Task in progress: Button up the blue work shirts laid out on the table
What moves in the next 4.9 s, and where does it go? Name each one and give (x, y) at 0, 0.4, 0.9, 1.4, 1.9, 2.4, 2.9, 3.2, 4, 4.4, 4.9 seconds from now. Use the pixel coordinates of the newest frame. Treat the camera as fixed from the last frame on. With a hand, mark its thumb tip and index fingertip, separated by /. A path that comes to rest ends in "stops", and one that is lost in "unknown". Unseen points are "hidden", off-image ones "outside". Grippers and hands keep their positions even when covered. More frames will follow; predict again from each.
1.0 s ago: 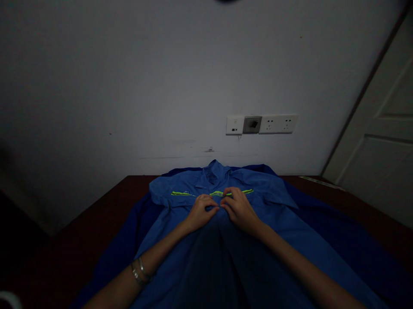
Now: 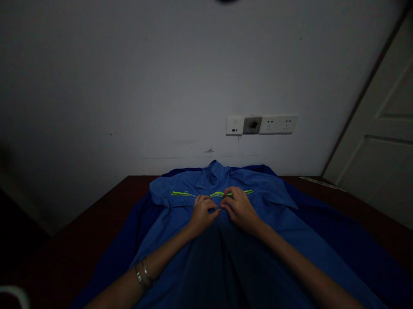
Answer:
light blue work shirt with neon stripe: (221, 233) (222, 233) (222, 234) (222, 243) (222, 249) (224, 255) (229, 264) (230, 264) (230, 262) (227, 273) (232, 281)
left hand: (220, 211)/(221, 210) (219, 210)/(220, 210) (222, 215)/(222, 209) (218, 237)/(221, 233) (214, 252)/(214, 252) (214, 254)/(217, 253) (219, 271)/(226, 268) (220, 260)/(225, 258) (225, 263)/(228, 261) (225, 267)/(227, 264) (227, 260)/(230, 260)
right hand: (224, 205)/(223, 204) (224, 206)/(222, 206) (223, 208)/(222, 204) (231, 213)/(227, 211) (231, 258)/(232, 253) (233, 258)/(234, 256) (242, 251)/(238, 251) (240, 252)/(234, 254) (234, 248)/(232, 250) (234, 251)/(230, 251) (237, 254)/(231, 253)

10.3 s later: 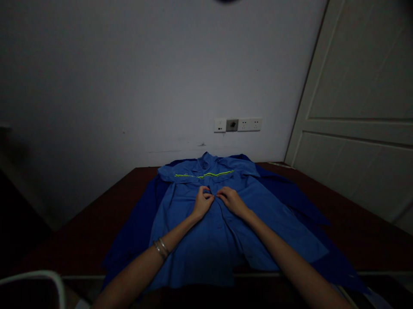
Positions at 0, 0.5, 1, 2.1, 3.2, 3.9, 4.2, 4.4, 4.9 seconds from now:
left hand: (214, 197)/(210, 191) (217, 197)/(216, 193) (215, 197)/(217, 195) stops

